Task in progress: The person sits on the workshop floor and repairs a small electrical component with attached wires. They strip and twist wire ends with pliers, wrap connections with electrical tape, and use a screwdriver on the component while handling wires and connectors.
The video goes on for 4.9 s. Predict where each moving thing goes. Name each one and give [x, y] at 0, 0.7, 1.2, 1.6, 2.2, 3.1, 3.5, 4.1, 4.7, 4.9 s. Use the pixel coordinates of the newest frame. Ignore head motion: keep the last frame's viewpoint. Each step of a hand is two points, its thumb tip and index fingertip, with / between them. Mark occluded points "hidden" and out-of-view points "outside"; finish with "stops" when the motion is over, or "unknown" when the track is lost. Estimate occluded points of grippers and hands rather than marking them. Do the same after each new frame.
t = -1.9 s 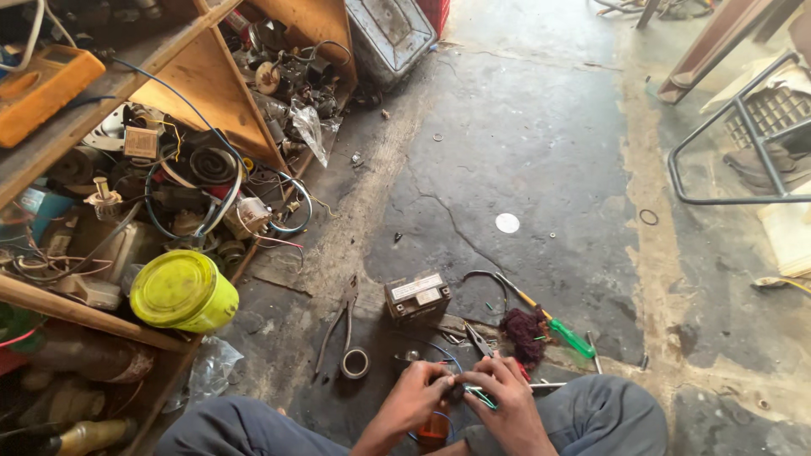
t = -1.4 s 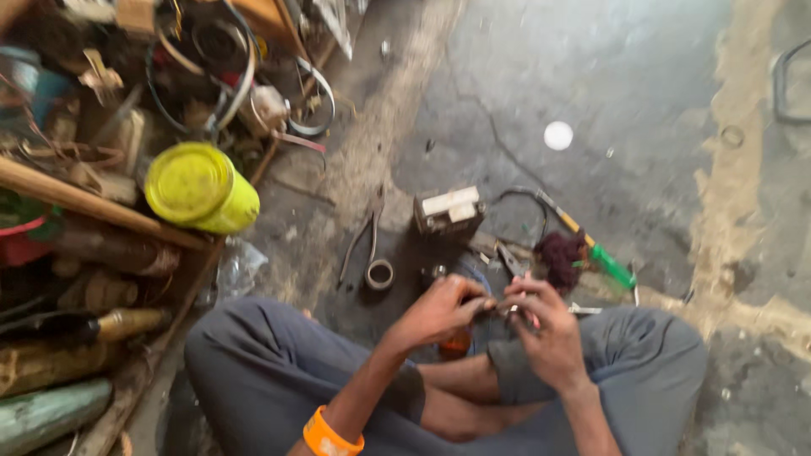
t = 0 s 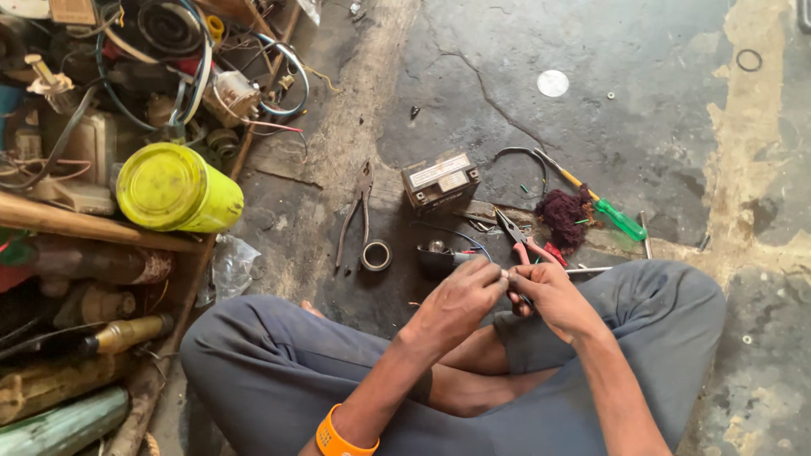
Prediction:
left hand: [486, 297]/[499, 287] [482, 294]/[483, 282] [494, 289]/[486, 284] [492, 271]/[493, 287] [496, 289]/[495, 272] [471, 296]/[492, 263] [479, 294]/[497, 274] [498, 283]/[496, 273] [486, 269]/[488, 272] [488, 271]/[485, 259]
right hand: [506, 273]/[505, 290] [505, 278]/[500, 277] [504, 282]/[500, 276] [503, 289]/[499, 282] [512, 286]/[505, 279] [508, 288]/[501, 285] [511, 276]/[505, 280] [503, 270]/[514, 294] [514, 271]/[518, 290] [523, 266]/[521, 262]

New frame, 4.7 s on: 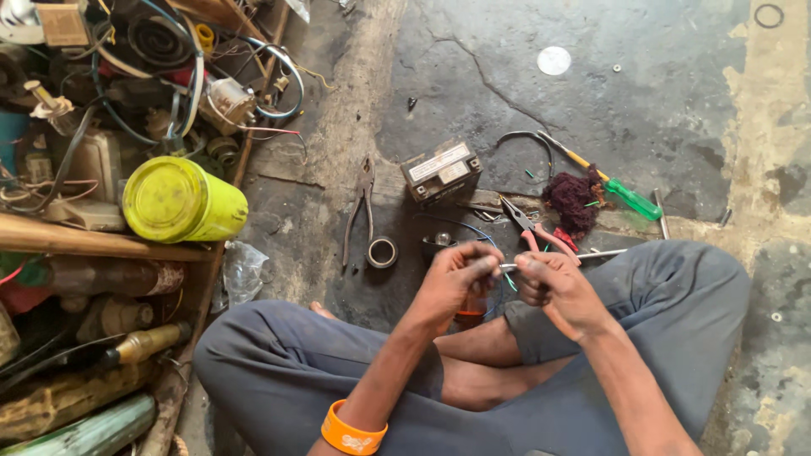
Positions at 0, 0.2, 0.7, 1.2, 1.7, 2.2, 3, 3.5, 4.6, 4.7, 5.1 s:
thin blue wire: [478, 232] [470, 224] [478, 233] [476, 232] [478, 234] [471, 232] [472, 232] [463, 227] [395, 231] [397, 227] [384, 265]
left hand: [493, 258]/[496, 261] [494, 261]/[491, 249] [500, 277]/[509, 261] [504, 270]/[509, 271] [513, 279]/[498, 281] [490, 240]/[508, 290] [517, 276]/[511, 285] [494, 246]/[493, 271] [367, 212]/[364, 209] [382, 211]/[381, 209] [463, 224]/[462, 221]
right hand: [523, 259]/[528, 278] [532, 253]/[530, 248] [522, 254]/[529, 275] [521, 248]/[528, 277] [515, 254]/[518, 279] [517, 255]/[523, 282] [516, 258]/[518, 277] [524, 244]/[532, 270] [544, 245]/[548, 234] [537, 250]/[543, 244] [500, 231]/[501, 206]

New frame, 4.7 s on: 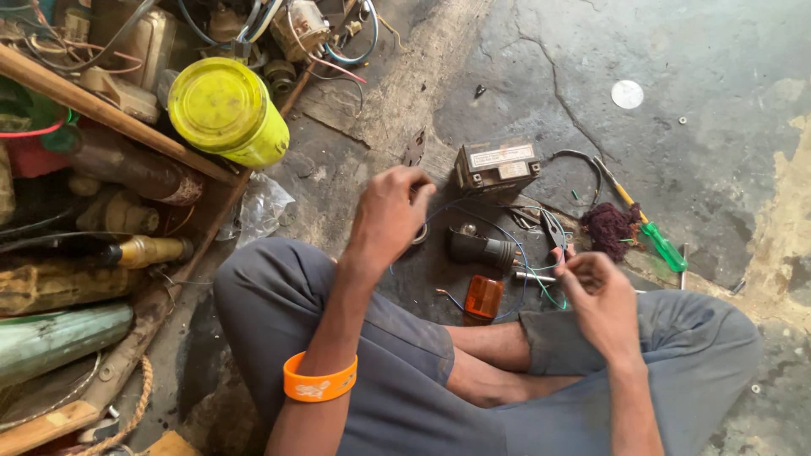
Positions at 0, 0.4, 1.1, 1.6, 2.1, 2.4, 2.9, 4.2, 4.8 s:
thin blue wire: [441, 208] [409, 242] [386, 203] [381, 212] [382, 215] [380, 207] [440, 213] [440, 213] [377, 168]
thin blue wire: [454, 300] [454, 300] [454, 300] [454, 300] [454, 300] [454, 300] [454, 300] [454, 300] [482, 295]
left hand: [430, 188]/[427, 186] [499, 225]/[498, 222] [508, 240]/[502, 234] [509, 241]/[500, 242] [511, 249]/[498, 248] [500, 238]/[489, 230] [417, 181]/[389, 149] [477, 229]/[464, 219] [418, 211]/[406, 188]
right hand: [559, 270]/[566, 266] [536, 242]/[546, 218] [532, 222]/[519, 233] [523, 239]/[516, 234] [521, 242]/[516, 243] [648, 242]/[654, 228] [702, 300]/[723, 296] [476, 306]/[473, 290] [446, 315]/[445, 307]

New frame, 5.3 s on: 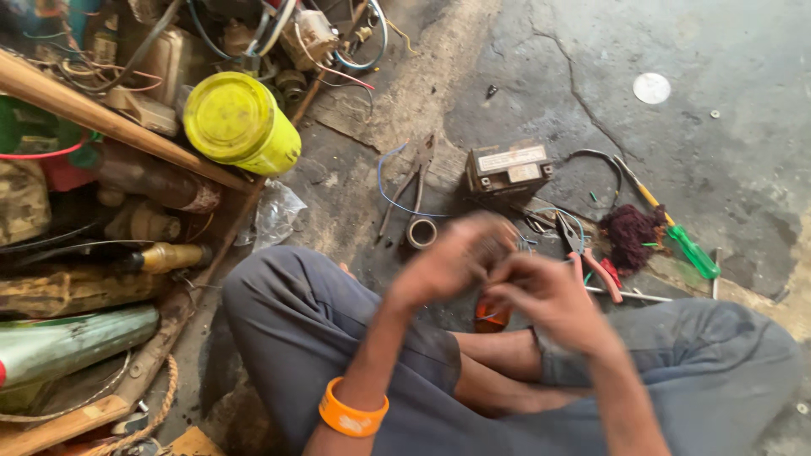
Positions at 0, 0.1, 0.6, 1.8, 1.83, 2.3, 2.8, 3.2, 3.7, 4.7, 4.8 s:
black indicator lamp housing with bulb and leads: [498, 257] [498, 257] [498, 257] [496, 246] [497, 246] [500, 245] [512, 246] [521, 245] [480, 247] stops
thin blue wire: [514, 299] [519, 298] [364, 240] [364, 155] [364, 155] [354, 193] [360, 207] [383, 212] [418, 232] [420, 254] [420, 255]
left hand: [506, 235]/[510, 237] [531, 268]/[536, 277] [278, 177]/[299, 172] [349, 174]/[358, 164] [352, 174]/[362, 164] [447, 204]/[450, 195] [478, 223]/[477, 216] [514, 251]/[517, 239] [536, 273]/[537, 261] [546, 287]/[549, 280] [548, 288]/[550, 279]
right hand: [498, 290]/[496, 287] [540, 270]/[538, 266] [610, 262]/[606, 257] [574, 274]/[566, 271] [574, 273]/[564, 265] [589, 264]/[573, 246] [670, 255]/[669, 242] [557, 277]/[546, 263] [564, 266]/[560, 252] [570, 271]/[567, 258] [571, 270]/[566, 259]

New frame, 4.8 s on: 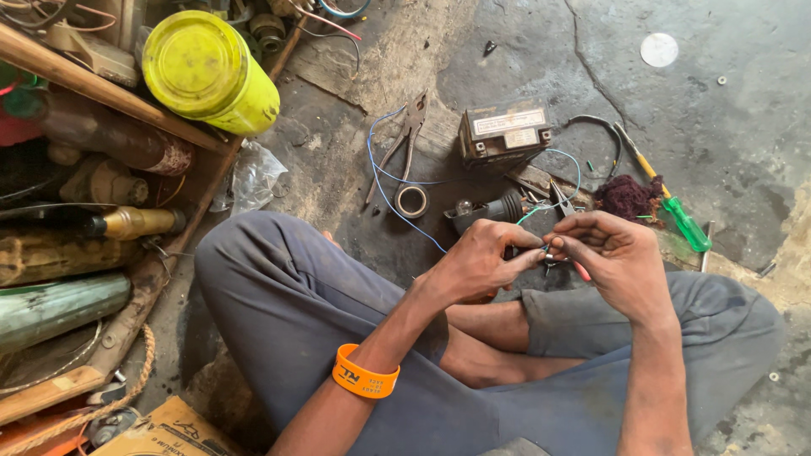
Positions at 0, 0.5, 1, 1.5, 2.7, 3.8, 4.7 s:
left hand: [539, 257]/[541, 249] [537, 246]/[540, 256] [537, 248]/[541, 262] [537, 250]/[542, 258] [534, 250]/[541, 246] [521, 252]/[530, 240] [514, 249]/[528, 241]
right hand: [563, 240]/[558, 228] [574, 237]/[569, 223] [560, 251]/[553, 234] [561, 252]/[551, 234] [558, 253]/[552, 235] [544, 254]/[540, 231] [549, 261]/[541, 239]

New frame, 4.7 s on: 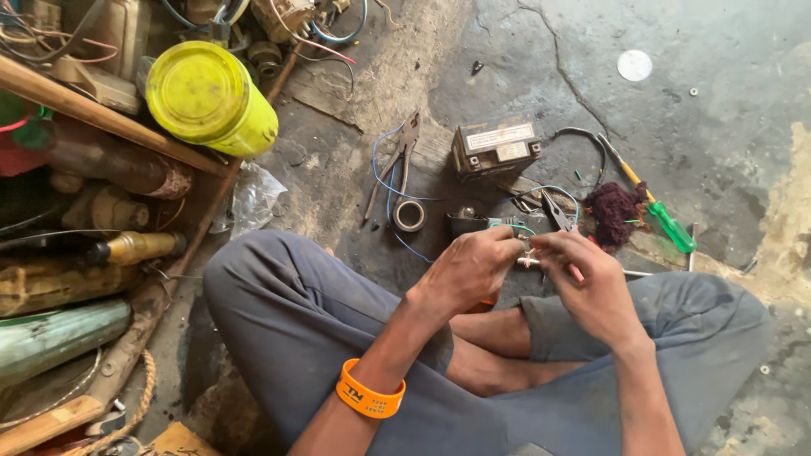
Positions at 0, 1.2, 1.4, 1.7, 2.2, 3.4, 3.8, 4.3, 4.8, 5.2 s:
right hand: [545, 268]/[536, 247] [534, 263]/[532, 242] [539, 261]/[535, 250] [543, 255]/[527, 255] [536, 264]/[534, 247] [540, 266]/[538, 255] [559, 260]/[543, 254] [543, 261]/[540, 262] [551, 258]/[548, 242] [541, 255]/[531, 262]

